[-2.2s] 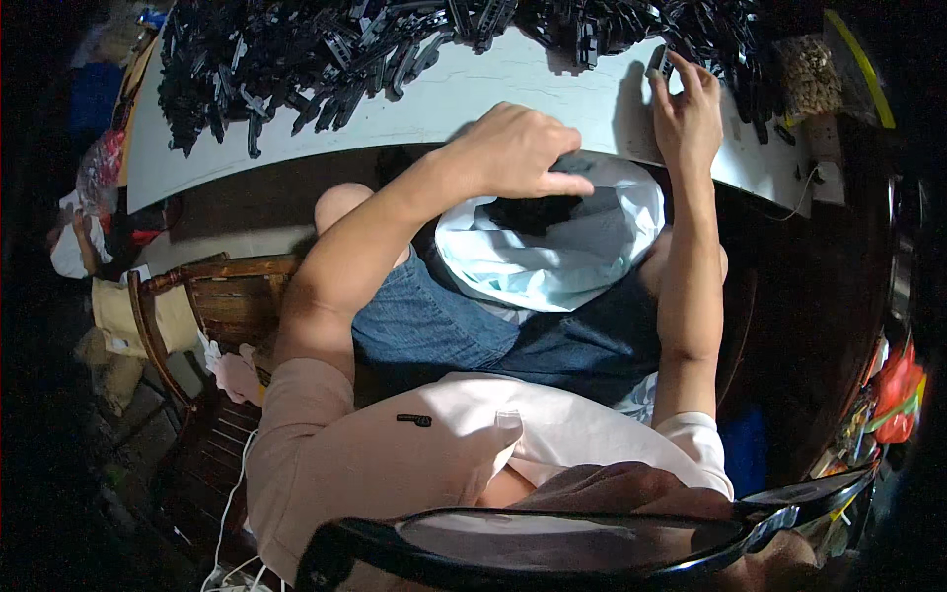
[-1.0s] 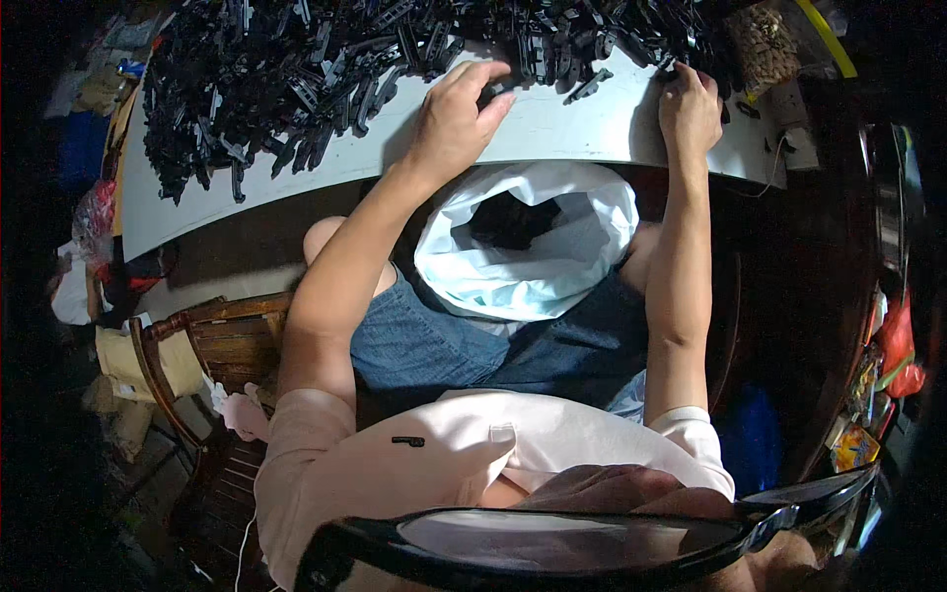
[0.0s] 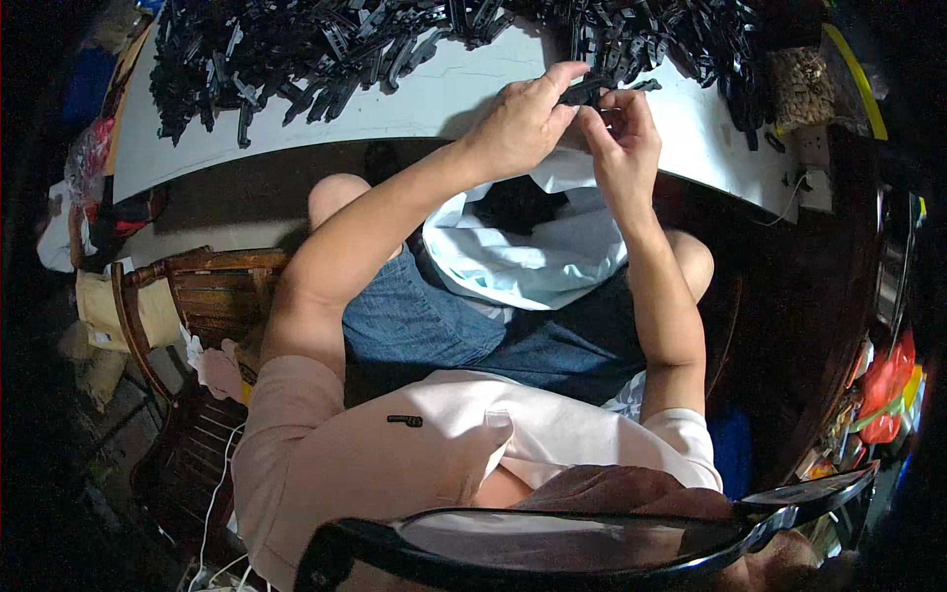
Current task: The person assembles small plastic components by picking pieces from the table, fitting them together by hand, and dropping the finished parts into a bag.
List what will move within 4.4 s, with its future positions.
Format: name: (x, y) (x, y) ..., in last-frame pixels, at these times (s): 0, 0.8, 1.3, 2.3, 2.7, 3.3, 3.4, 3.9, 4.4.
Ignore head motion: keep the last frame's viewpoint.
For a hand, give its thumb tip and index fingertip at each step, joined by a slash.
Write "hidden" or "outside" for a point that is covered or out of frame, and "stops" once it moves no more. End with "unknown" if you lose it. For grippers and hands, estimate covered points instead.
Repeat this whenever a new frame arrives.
long black plastic piece: (580, 92) (557, 77) (565, 87) (571, 113) hidden hidden hidden hidden hidden
small black plastic piece: (605, 104) (602, 103) (590, 112) (575, 118) hidden hidden hidden hidden hidden
long black plastic piece: hidden hidden hidden hidden hidden hidden hidden (542, 29) (582, 69)
small black plastic piece: hidden hidden hidden hidden hidden hidden hidden (664, 82) (579, 96)
left hand: (574, 101)/(581, 60) (568, 86)/(557, 71) (578, 104)/(575, 69) (581, 134)/(571, 107) (584, 133)/(580, 107) (554, 63)/(575, 47) (559, 67)/(575, 50) (554, 46)/(545, 27) (567, 96)/(576, 57)
right hand: (586, 106)/(602, 101) (600, 111)/(601, 94) (600, 112)/(598, 93) (625, 96)/(625, 92) (642, 107)/(644, 78) (651, 95)/(639, 60) (650, 93)/(638, 60) (652, 74)/(664, 61) (605, 99)/(594, 86)

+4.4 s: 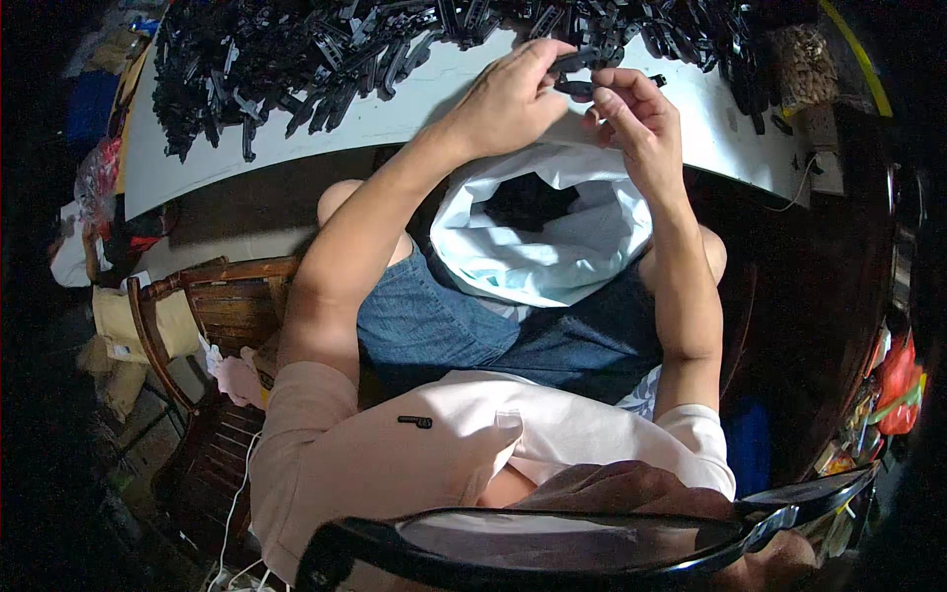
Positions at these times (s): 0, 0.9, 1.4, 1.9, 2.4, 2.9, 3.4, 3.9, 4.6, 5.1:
long black plastic piece: (654, 81) (608, 90) (618, 95) stops
long black plastic piece: hidden hidden (555, 67) (536, 49) (579, 73) (551, 110) hidden hidden hidden hidden
small black plastic piece: hidden hidden hidden (631, 59) (594, 89) (565, 114) hidden hidden hidden hidden
long black plastic piece: hidden hidden hidden hidden (504, 70) (504, 70) (504, 70) (526, 70) (571, 81) (567, 111)
small black plastic piece: hidden hidden hidden hidden hidden hidden hidden (611, 63) (565, 96) (571, 116)
left hand: (563, 89)/(569, 50) (570, 127)/(565, 105) (533, 68)/(543, 53) (541, 64)/(529, 48) (570, 100)/(583, 76) (560, 130)/(561, 110) (571, 159)/(532, 130) (527, 83)/(511, 59) (576, 110)/(567, 77) (573, 129)/(558, 108)
right hand: (601, 90)/(590, 77) (635, 98)/(629, 78) (637, 78)/(619, 50) (630, 70)/(640, 67) (586, 103)/(598, 80) (578, 127)/(569, 99) (628, 76)/(625, 52) (599, 70)/(604, 49) (582, 96)/(574, 92) (637, 67)/(639, 65)

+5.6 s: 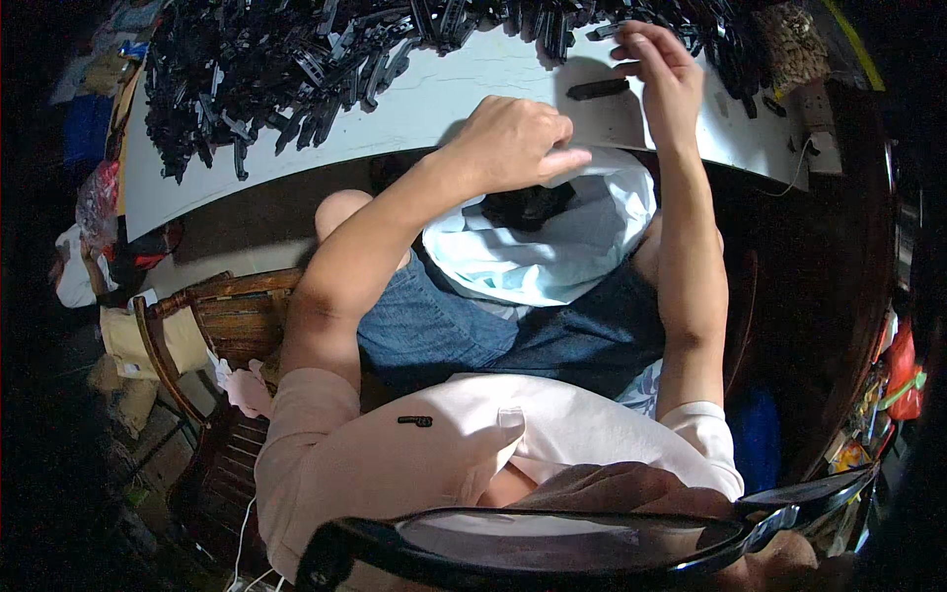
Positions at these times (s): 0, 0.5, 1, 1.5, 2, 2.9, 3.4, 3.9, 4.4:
long black plastic piece: (598, 89) (559, 77) (522, 69) (548, 71) (552, 78) (558, 99) (527, 70) (536, 74) (569, 134)
small black plastic piece: (605, 31) (612, 42) (617, 52) (567, 86) (571, 79) hidden hidden hidden hidden
small black plastic piece: hidden hidden hidden (618, 51) (618, 51) (618, 51) (616, 51) (555, 87) (578, 136)
left hand: (581, 160)/(554, 138) (596, 109)/(587, 84) (545, 81)/(526, 54) (565, 102)/(557, 60) (562, 107)/(548, 71) (553, 111)/(569, 79) (551, 85)/(539, 63) (562, 102)/(549, 59) (581, 142)/(564, 115)
right hand: (636, 38)/(625, 27) (604, 43)/(609, 20) (606, 57)/(620, 38) (575, 76)/(573, 64) (572, 77)/(563, 86) (587, 86)/(584, 103) (607, 54)/(611, 55) (573, 72)/(562, 92) (628, 45)/(640, 29)

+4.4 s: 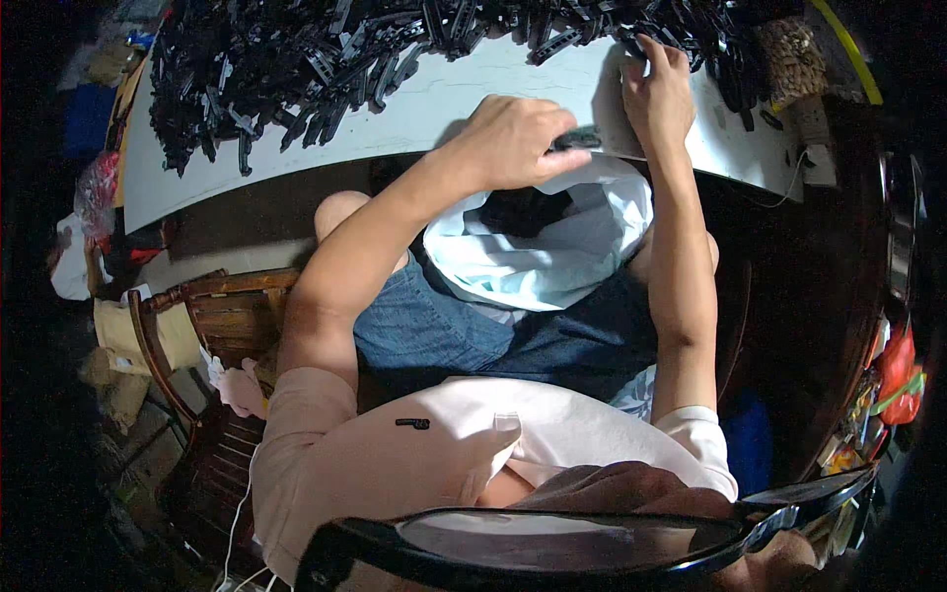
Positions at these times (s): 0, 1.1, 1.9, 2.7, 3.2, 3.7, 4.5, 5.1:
long black plastic piece: (553, 47) (535, 95) (556, 169) hidden hidden hidden hidden hidden
small black plastic piece: (633, 44) (550, 92) (564, 172) hidden hidden hidden hidden hidden
long black plastic piece: hidden hidden hidden (467, 37) (548, 71) (561, 78) (566, 196) hidden
small black plastic piece: hidden hidden (635, 53) (612, 56) (568, 86) (557, 94) (571, 196) hidden
left hand: (581, 150)/(565, 123) (533, 101)/(552, 97) (572, 181)/(558, 157) (474, 43)/(454, 24) (543, 90)/(546, 72) (561, 109)/(550, 66) (562, 203)/(548, 185) (514, 231)/(507, 225)
right hand: (628, 57)/(640, 40) (554, 104)/(557, 82) (629, 59)/(634, 36) (611, 59)/(620, 44) (582, 73)/(557, 76) (574, 85)/(554, 106) (522, 64)/(514, 42) (516, 84)/(514, 54)

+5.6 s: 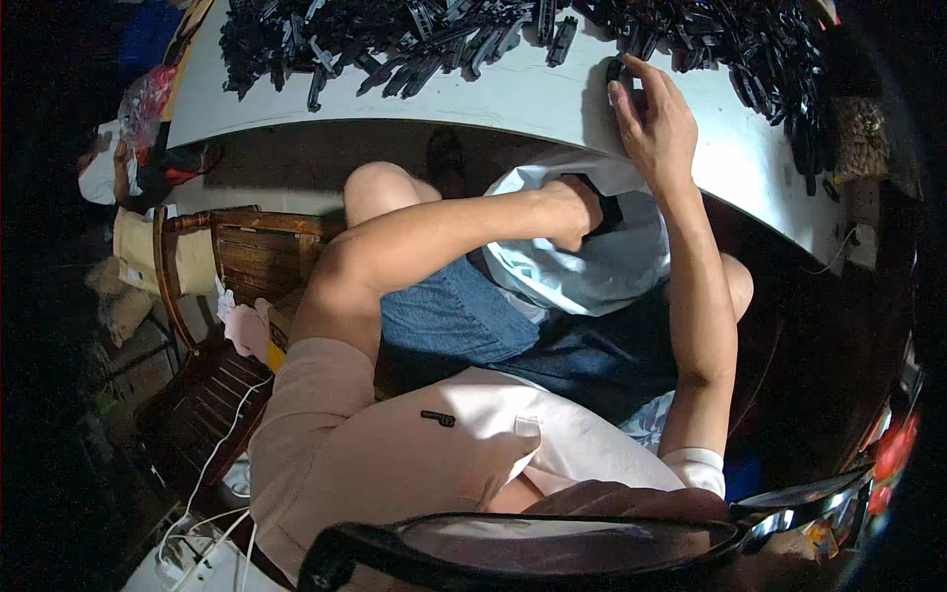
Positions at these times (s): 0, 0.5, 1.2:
left hand: (570, 235)/(570, 225) (582, 250)/(585, 224) (422, 338)/(416, 329)
right hand: (613, 86)/(626, 59) (609, 74)/(618, 57) (638, 66)/(645, 55)

